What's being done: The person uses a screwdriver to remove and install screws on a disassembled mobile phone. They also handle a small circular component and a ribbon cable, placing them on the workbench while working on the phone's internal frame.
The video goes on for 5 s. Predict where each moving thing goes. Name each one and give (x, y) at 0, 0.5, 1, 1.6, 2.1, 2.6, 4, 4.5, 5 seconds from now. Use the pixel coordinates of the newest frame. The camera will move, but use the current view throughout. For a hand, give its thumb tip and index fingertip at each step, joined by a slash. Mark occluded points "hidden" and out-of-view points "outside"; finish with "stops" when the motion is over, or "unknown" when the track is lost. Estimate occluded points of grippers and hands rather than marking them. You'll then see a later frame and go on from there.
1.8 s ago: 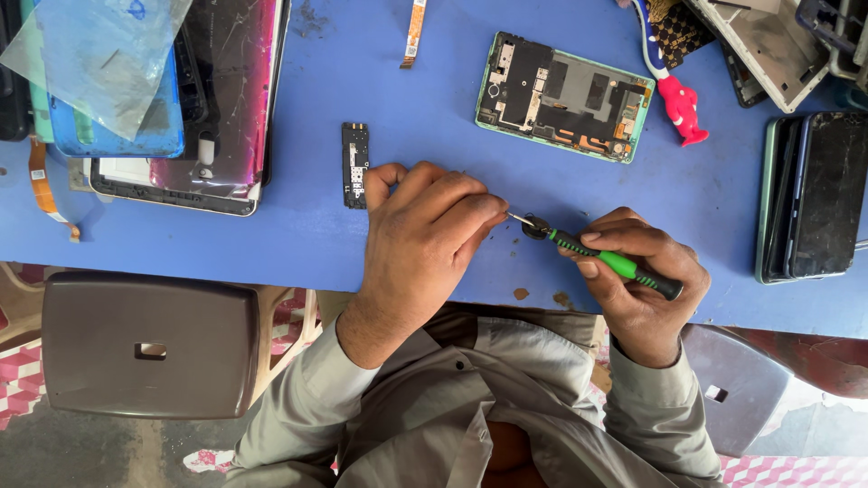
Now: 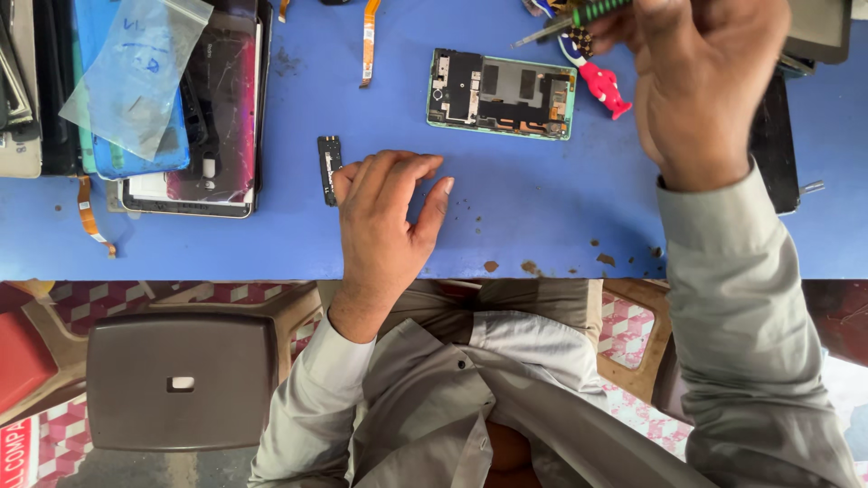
green and black screwdriver: (583, 15) (562, 8) (547, 3) outside outside outside (534, 25) (524, 11) (523, 19)
left hand: (449, 181)/(436, 162) (459, 166)/(449, 129) (463, 81)/(469, 73) (463, 79)/(459, 75) (448, 76)/(444, 76) (447, 69)/(446, 74) (455, 60)/(450, 61) (451, 64)/(449, 68) (458, 66)/(453, 71)

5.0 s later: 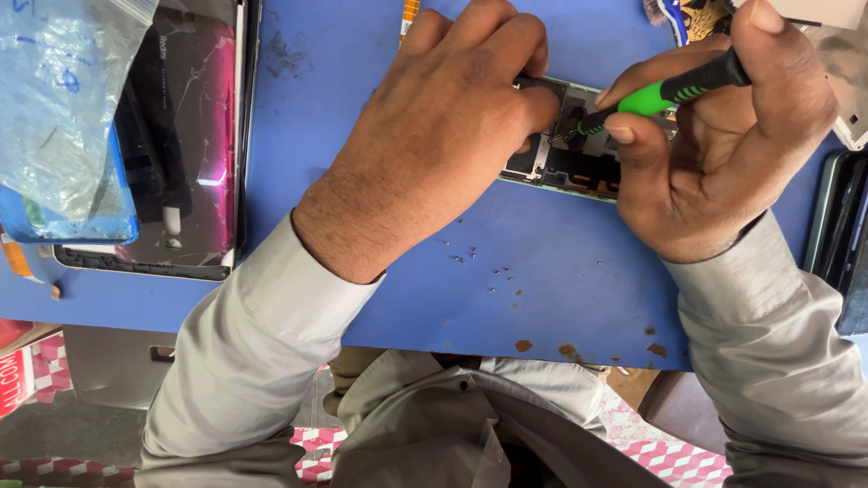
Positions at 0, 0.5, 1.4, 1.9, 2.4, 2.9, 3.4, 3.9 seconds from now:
green and black screwdriver: (648, 99) (629, 102) (625, 113) (623, 111) (633, 111) (621, 117) (628, 117) (613, 125)
left hand: (530, 135)/(520, 136) (530, 132)/(526, 134) (522, 128)/(523, 100) (513, 137)/(540, 22) (513, 135)/(526, 25) (513, 137)/(516, 58) (507, 134)/(514, 59) (505, 130)/(521, 48)
right hand: (612, 119)/(770, 29) (612, 114)/(729, 35) (596, 127)/(698, 52) (597, 129)/(694, 58) (608, 139)/(716, 46) (610, 133)/(689, 57) (614, 129)/(703, 52) (605, 123)/(667, 72)

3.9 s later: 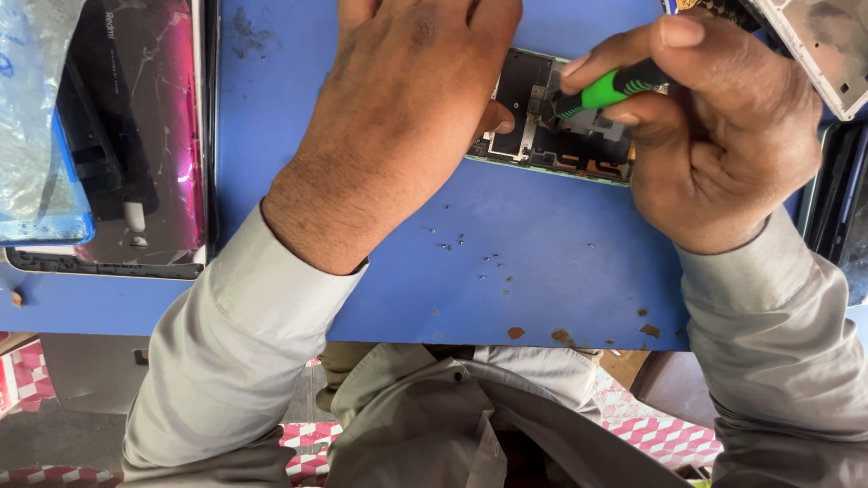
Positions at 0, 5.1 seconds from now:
green and black screwdriver: (606, 89) (634, 73)
right hand: (596, 91)/(665, 23) (648, 78)/outside

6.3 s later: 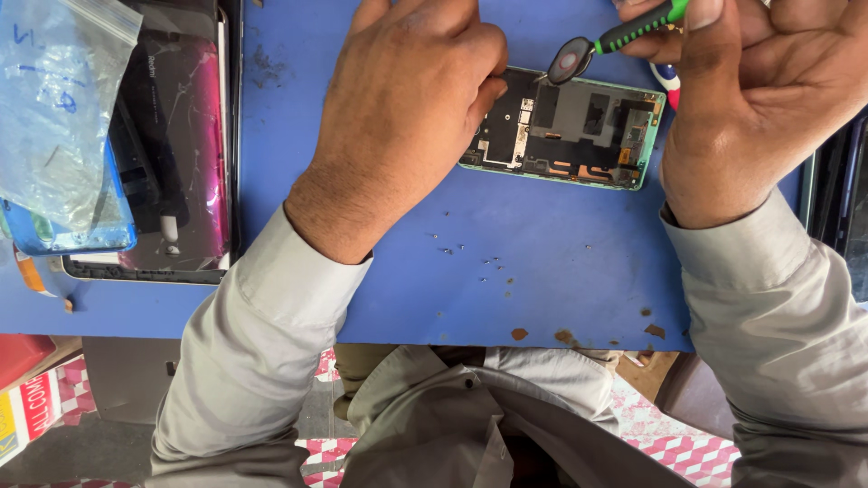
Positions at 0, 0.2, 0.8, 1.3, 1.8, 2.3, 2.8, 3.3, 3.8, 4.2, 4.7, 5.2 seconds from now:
green and black screwdriver: (644, 23) (647, 22) (639, 26) (638, 30) (702, 5) (704, 8) (704, 11) (697, 17) (683, 21) (675, 16) (681, 13) (668, 12)
opened phone with mint green frame: (559, 127) (561, 128) (558, 129) (557, 128) (563, 127) (563, 127) (563, 127) (563, 127) (563, 127) (563, 127) (558, 130) (524, 120)
left hand: (490, 89)/(481, 80) (491, 88)/(484, 81) (481, 73)/(474, 85) (490, 86)/(485, 85) (545, 32)/(530, 46) (543, 36)/(533, 68) (548, 39)/(531, 66) (547, 40)/(528, 73) (548, 39)/(501, 89) (510, 6)/(497, 36) (500, 129)/(476, 75) (473, 183)/(442, 71)
right hand: outside (707, 6)/outside (696, 28)/outside (707, 32)/outside outside outside outside (777, 2)/(741, 1) (764, 10)/(732, 8) (770, 5)/outside outside outside

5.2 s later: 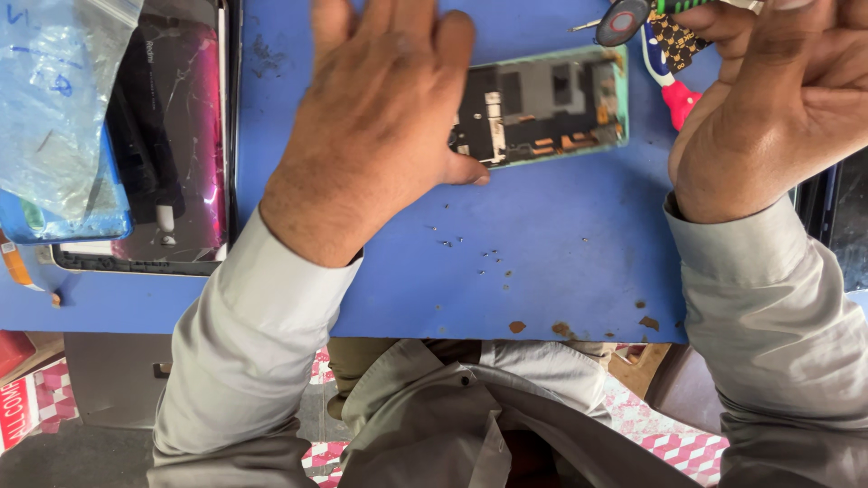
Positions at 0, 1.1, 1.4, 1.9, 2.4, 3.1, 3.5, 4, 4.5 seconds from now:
green and black screwdriver: (667, 5) (675, 8) (700, 18) (668, 49) (689, 32) (680, 21) (669, 27) (664, 31) (664, 37)
opened phone with mint green frame: (526, 110) (490, 75) (490, 78) (483, 76) (499, 94) stops
left hand: (474, 174)/(446, 60) (503, 92)/(469, 10) (493, 156)/(517, 34) (486, 190)/(519, 52) (506, 175)/(521, 44) (515, 157)/(480, 44) (519, 160)/(477, 53) stops
right hand: outside (805, 9)/outside (776, 5)/outside (723, 21)/outside (720, 38)/outside (689, 30)/outside (675, 27)/outside (666, 42)/outside (662, 38)/outside

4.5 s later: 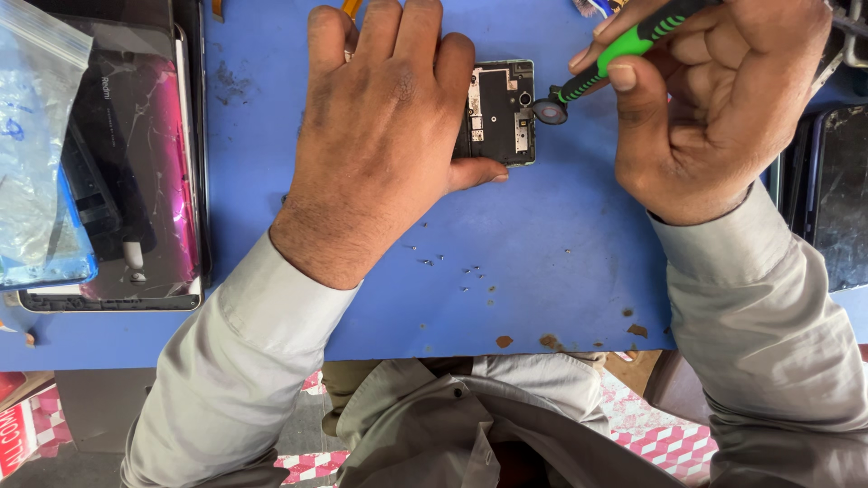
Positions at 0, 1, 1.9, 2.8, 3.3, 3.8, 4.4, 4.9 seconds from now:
green and black screwdriver: (624, 50) (616, 56) (600, 78) (594, 68) (596, 75) (588, 70) stops
right hand: (623, 50)/outside (631, 45)/outside (615, 69)/(620, 16) (574, 100)/(622, 22) (576, 108)/(642, 13) (577, 105)/(638, 13) (566, 95)/(627, 15) (566, 108)/(627, 25)

